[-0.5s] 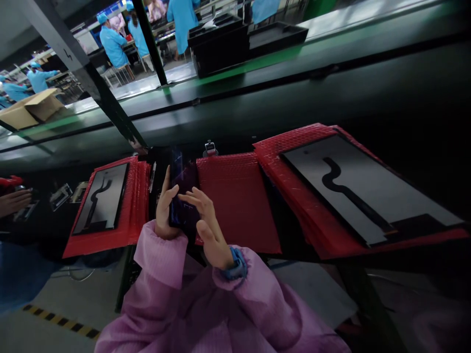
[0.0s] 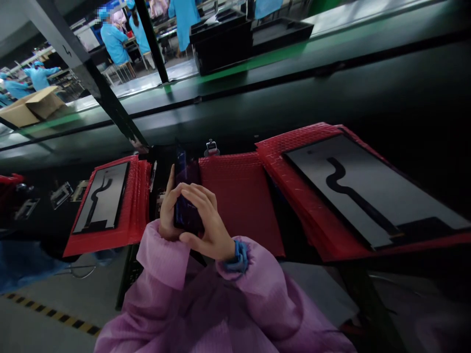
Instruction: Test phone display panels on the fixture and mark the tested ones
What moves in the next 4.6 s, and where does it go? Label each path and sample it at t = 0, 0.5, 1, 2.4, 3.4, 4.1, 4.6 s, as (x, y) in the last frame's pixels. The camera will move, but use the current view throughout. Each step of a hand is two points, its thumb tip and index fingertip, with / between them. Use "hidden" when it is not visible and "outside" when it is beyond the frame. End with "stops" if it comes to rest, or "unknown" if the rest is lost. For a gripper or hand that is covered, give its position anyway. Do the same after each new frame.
display panel with silver back: (188, 191) (189, 196) (202, 190) (229, 193) stops
black curved flex cable: hidden hidden hidden (220, 209) (223, 212) (222, 213) (218, 196)
left hand: (186, 199)/(184, 181) (177, 213)/(174, 203) (182, 222)/(188, 211) (191, 183)/(190, 186) (197, 191)/(197, 196) (196, 191)/(197, 195) (176, 182)/(176, 176)
right hand: (179, 237)/(176, 193) (187, 231)/(183, 198) (214, 232)/(206, 193) (193, 184)/(194, 188) (202, 194)/(202, 196) (199, 195)/(203, 197) (221, 151)/(214, 172)

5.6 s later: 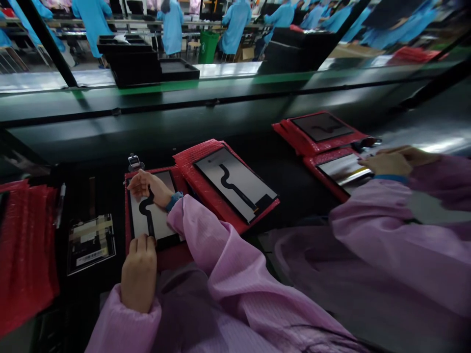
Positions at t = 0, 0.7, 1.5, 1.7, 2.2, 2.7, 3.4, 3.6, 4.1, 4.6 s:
black curved flex cable: (145, 209) (144, 210) (142, 201) (138, 204) (125, 203) (137, 201) (154, 209) stops
left hand: (145, 249)/(152, 242) (149, 250)/(155, 244) (149, 250)/(143, 238) (144, 247)/(135, 234) (138, 245)/(141, 248) (139, 248)/(142, 246) (161, 264)/(164, 261) stops
right hand: (137, 166)/(132, 184) (138, 176)/(136, 190) (151, 194)/(147, 183) (143, 194)/(145, 179) (132, 214)/(132, 204) (136, 226)/(140, 224) (153, 231)/(159, 223) (153, 230)/(159, 221) (150, 233)/(156, 225) (154, 231)/(157, 227)

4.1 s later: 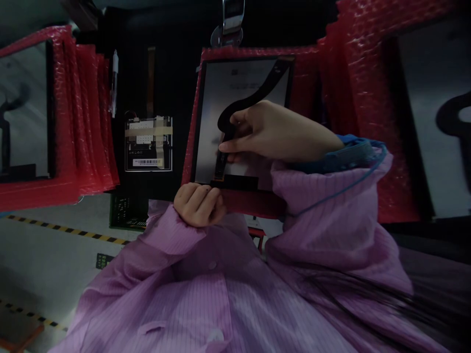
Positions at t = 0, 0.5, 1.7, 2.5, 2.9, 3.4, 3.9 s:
black curved flex cable: (227, 118) (225, 122) (219, 123) (220, 125) (219, 126) (217, 127) (214, 127)
left hand: (219, 195)/(221, 196) (215, 195)/(221, 195) (212, 191)/(218, 178) (208, 195)/(217, 182) (209, 197)/(221, 184) (208, 196)/(220, 181) (211, 195)/(216, 180)
right hand: (212, 155)/(226, 146) (217, 153)/(225, 149) (231, 173)/(211, 158) (232, 183)/(211, 174) (236, 184)/(211, 168) (231, 184)/(208, 171) (229, 182)/(210, 172)

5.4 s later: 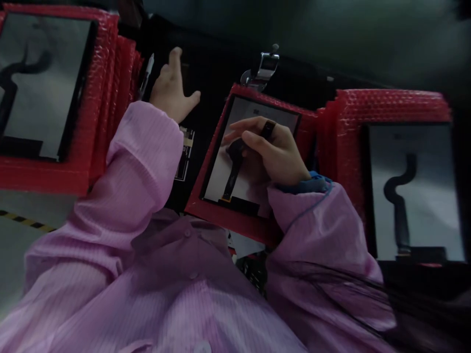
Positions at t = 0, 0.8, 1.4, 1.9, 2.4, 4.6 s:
black curved flex cable: (235, 153) (233, 157) (234, 160) (234, 167) (233, 170) hidden
orange ribbon cable: hidden (211, 68) (220, 90) (218, 123) (216, 133) hidden
left hand: (191, 101)/(187, 52) (215, 76)/(213, 84) (217, 95)/(219, 108) (219, 120)/(213, 126) (220, 131)/(210, 139) (221, 152)/(212, 161)
right hand: (238, 131)/(229, 131) (257, 134)/(237, 149) (239, 141)/(238, 161) (232, 140)/(233, 153) (224, 140)/(224, 149) unknown

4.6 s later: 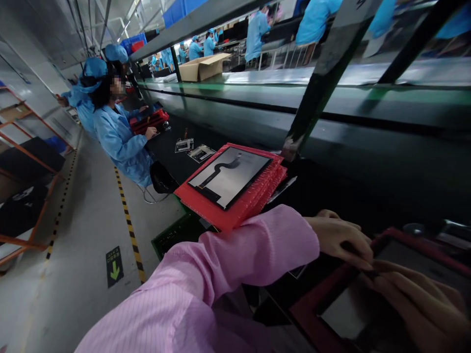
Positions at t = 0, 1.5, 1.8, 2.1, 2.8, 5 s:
display panel with silver back: (394, 299) (394, 299) (394, 299) (394, 299) (394, 299) (404, 241)
left hand: (383, 277)/(357, 278) (308, 207)/(324, 209) (291, 257)/(303, 245) (293, 255)/(308, 248) (305, 264)/(326, 258) (376, 259)/(381, 230)

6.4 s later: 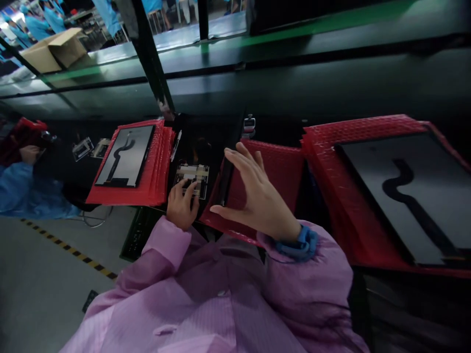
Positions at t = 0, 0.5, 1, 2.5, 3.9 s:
display panel with silver back: (231, 169) (232, 166) (249, 179) (247, 183) (247, 183)
black curved flex cable: hidden hidden (230, 178) (232, 193) (237, 172)
left hand: (196, 194)/(196, 182) (206, 198)/(207, 185) (209, 210)/(214, 192) (220, 161)/(215, 169) (244, 221)/(248, 199)
right hand: (209, 207)/(223, 151) (215, 209)/(226, 156) (259, 220)/(274, 179) (215, 170)/(218, 174) (264, 141)/(262, 143)

